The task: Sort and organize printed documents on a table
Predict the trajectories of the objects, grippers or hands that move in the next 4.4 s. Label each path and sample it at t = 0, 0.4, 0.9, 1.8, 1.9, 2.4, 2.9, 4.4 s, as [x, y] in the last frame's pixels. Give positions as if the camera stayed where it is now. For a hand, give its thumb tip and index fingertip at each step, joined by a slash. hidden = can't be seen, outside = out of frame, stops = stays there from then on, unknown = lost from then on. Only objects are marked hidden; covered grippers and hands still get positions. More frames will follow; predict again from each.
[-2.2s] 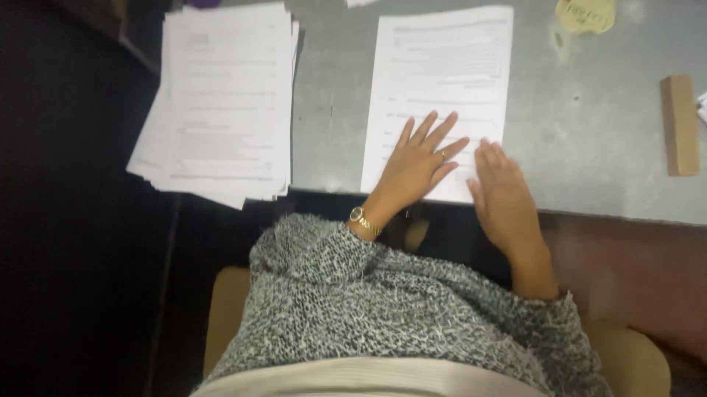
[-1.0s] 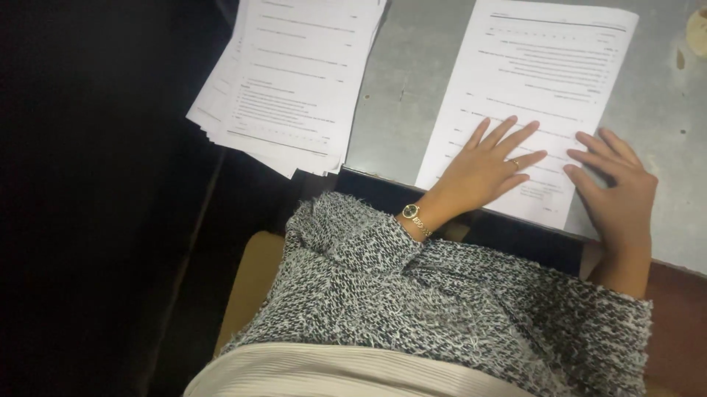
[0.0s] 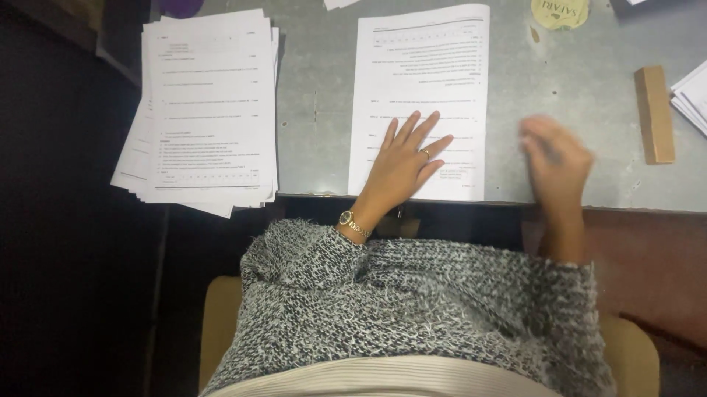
left hand: [444, 162]/[453, 138] [443, 164]/[453, 140] [443, 165]/[454, 140] [357, 164]/[358, 147] [342, 185]/[343, 169] [347, 201]/[345, 184] [366, 209]/[356, 188] [385, 211]/[394, 186]
right hand: [519, 137]/[521, 129] [480, 179]/[471, 171] [481, 181]/[473, 173] [435, 202]/[432, 182] [436, 201]/[431, 182] [434, 192]/[428, 178] [440, 189]/[432, 178] [423, 193]/[410, 182]

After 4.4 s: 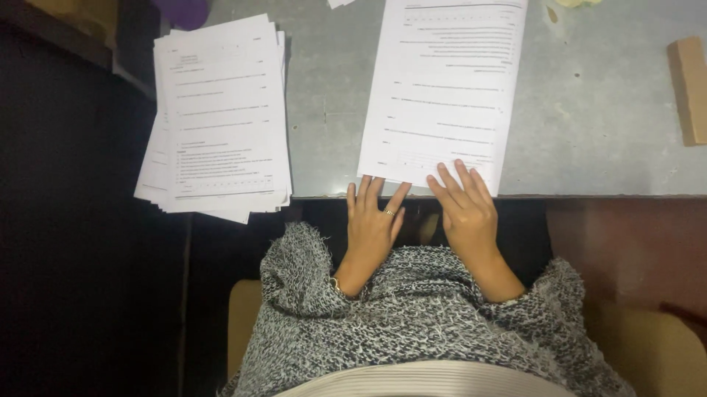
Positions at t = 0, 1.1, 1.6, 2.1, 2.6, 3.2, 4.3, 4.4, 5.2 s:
folded printed sheet: [444, 88] [443, 93] [431, 94] [429, 93] [429, 90] [422, 90] [426, 99] [423, 97] [424, 105]
long wooden block: [690, 90] [690, 90] [690, 90] [693, 89] [524, 138] [530, 197] [523, 84] [543, 34] [528, 123]
left hand: [402, 209]/[410, 184] [388, 202]/[380, 181] [453, 168]/[463, 139] [470, 171]/[474, 143] [468, 168]/[467, 130] [465, 163]/[461, 129] [455, 181]/[458, 148] [455, 178]/[458, 142] [459, 224]/[461, 151]
right hand: [440, 190]/[426, 179] [448, 195]/[427, 183] [446, 198]/[435, 188] [658, 103]/[696, 68] [514, 149]/[493, 135] [523, 212]/[497, 198] [514, 81]/[483, 76] [529, 20]/[518, 12] [512, 120]/[488, 118]

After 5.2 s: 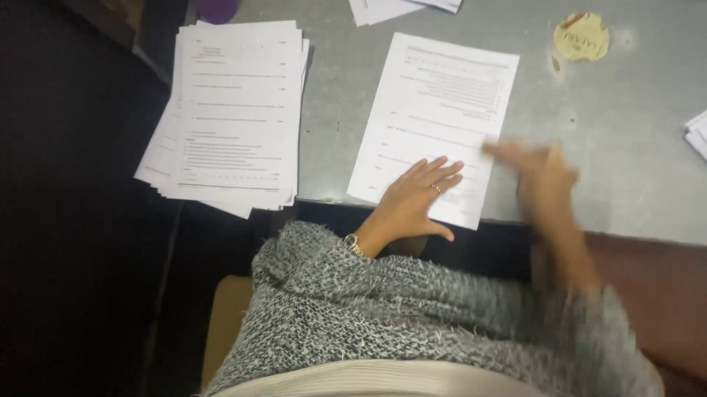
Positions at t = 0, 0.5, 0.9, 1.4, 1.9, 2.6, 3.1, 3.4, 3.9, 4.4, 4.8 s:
folded printed sheet: [435, 129] [438, 117] [466, 157] [448, 200] [505, 141] hidden hidden hidden hidden hidden hidden
thick stack of printed papers: [234, 116] [234, 116] [234, 116] [234, 116] [243, 114] [251, 111] [253, 102] [254, 104] [256, 103] [271, 109] [343, 161]
long wooden block: [528, 161] [583, 89] stops
left hand: [453, 246]/[464, 178] [441, 197]/[455, 186] [356, 163]/[365, 153] [340, 146]/[338, 126] [218, 153]/[181, 141] [169, 156]/[164, 150] [172, 165]/[158, 157] [180, 152]/[179, 161] [186, 160]/[183, 162] [223, 159]/[224, 144] [344, 232]/[340, 217]
right hand: [514, 156]/[491, 151] [567, 80]/[579, 54] [590, 174]/[633, 147] [527, 197]/[525, 187] [563, 186]/[570, 182] unknown

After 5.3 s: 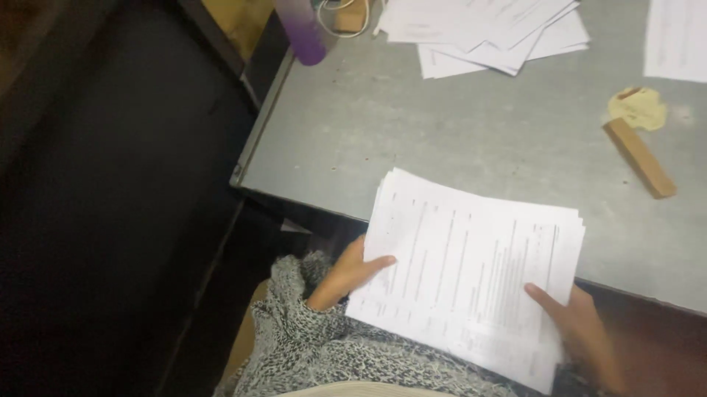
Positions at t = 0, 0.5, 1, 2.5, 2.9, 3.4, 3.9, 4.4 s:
thick stack of printed papers: [468, 278] [506, 198] [509, 188] [503, 191] [510, 174] [508, 154] [450, 162] [459, 181]
long wooden block: [640, 158] [640, 158] [640, 158] [640, 158] [640, 158] [640, 158] [631, 142] [457, 214]
left hand: [391, 258]/[384, 235] [410, 190]/[389, 152] [412, 188]/[383, 140] [391, 214]/[370, 117] [411, 191]/[400, 157] [399, 190]/[391, 168] [398, 212]/[393, 207] [417, 247]/[408, 234]
right hand: [531, 289]/[537, 281] [572, 217]/[619, 187] [568, 208]/[609, 183] [558, 199]/[604, 186] [545, 204]/[584, 194] [529, 206]/[561, 193] [618, 162]/[638, 140] [440, 223]/[436, 214]

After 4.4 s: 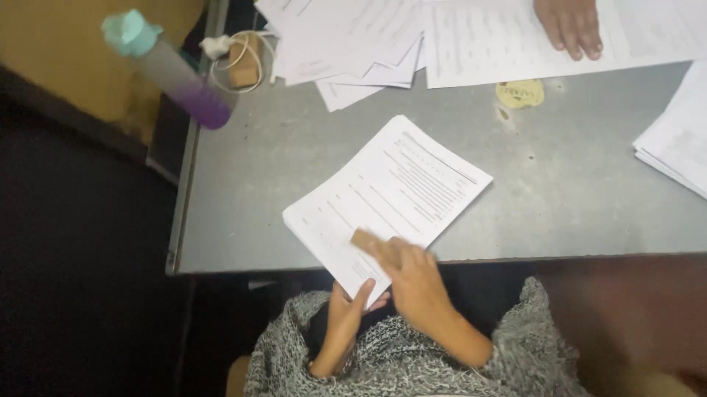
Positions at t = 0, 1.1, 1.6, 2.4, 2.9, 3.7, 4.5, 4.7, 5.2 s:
thick stack of printed papers: [387, 207] [379, 210] [380, 200] [357, 201] [369, 199] [375, 196] [383, 262] [399, 273] [391, 211]
long wooden block: [384, 254] [412, 224] [502, 142] [257, 187] [330, 222] [418, 202] [530, 188] stops
left hand: [370, 281]/[361, 269] [365, 278]/[357, 270] [342, 266]/[342, 267] [325, 268]/[328, 274] [327, 268]/[334, 266] [332, 272]/[333, 268] [314, 319]/[319, 311] [320, 305]/[327, 296] [316, 249]/[302, 237]
right hand: [378, 260]/[372, 251] [399, 239]/[384, 217] [498, 150]/[501, 134] [285, 183]/[278, 187] [350, 214]/[332, 206] [412, 195]/[401, 176] [527, 246]/[506, 283] [471, 284]/[459, 273] [472, 236]/[487, 231]

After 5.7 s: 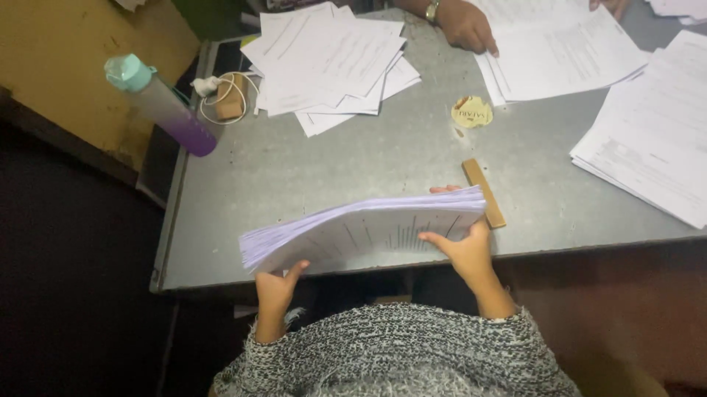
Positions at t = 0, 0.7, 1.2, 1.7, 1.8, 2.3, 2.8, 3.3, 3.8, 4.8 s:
thick stack of printed papers: [365, 229] [371, 262] [382, 236] [389, 244] [391, 247] [393, 234] [392, 228] [396, 227] [387, 214] [381, 220]
long wooden block: [484, 193] [484, 193] [484, 193] [484, 193] [484, 193] [483, 191] [309, 267] [308, 191] [343, 245] [364, 256]
left hand: [311, 262]/[289, 250] [312, 269]/[303, 264] [325, 277]/[308, 266] [314, 285]/[321, 285] [315, 288]/[322, 285] [321, 281]/[333, 276] [333, 282]/[339, 278] [330, 282]/[336, 279] [332, 284]/[342, 276] [334, 284]/[345, 285]
right hand: [414, 235]/[451, 188] [419, 249]/[434, 232] [428, 262]/[442, 256] [440, 274]/[444, 257] [445, 268]/[448, 256] [487, 194]/[487, 173] [320, 274]/[301, 268] [314, 196]/[302, 191] [339, 250]/[326, 225] [354, 256]/[343, 248]

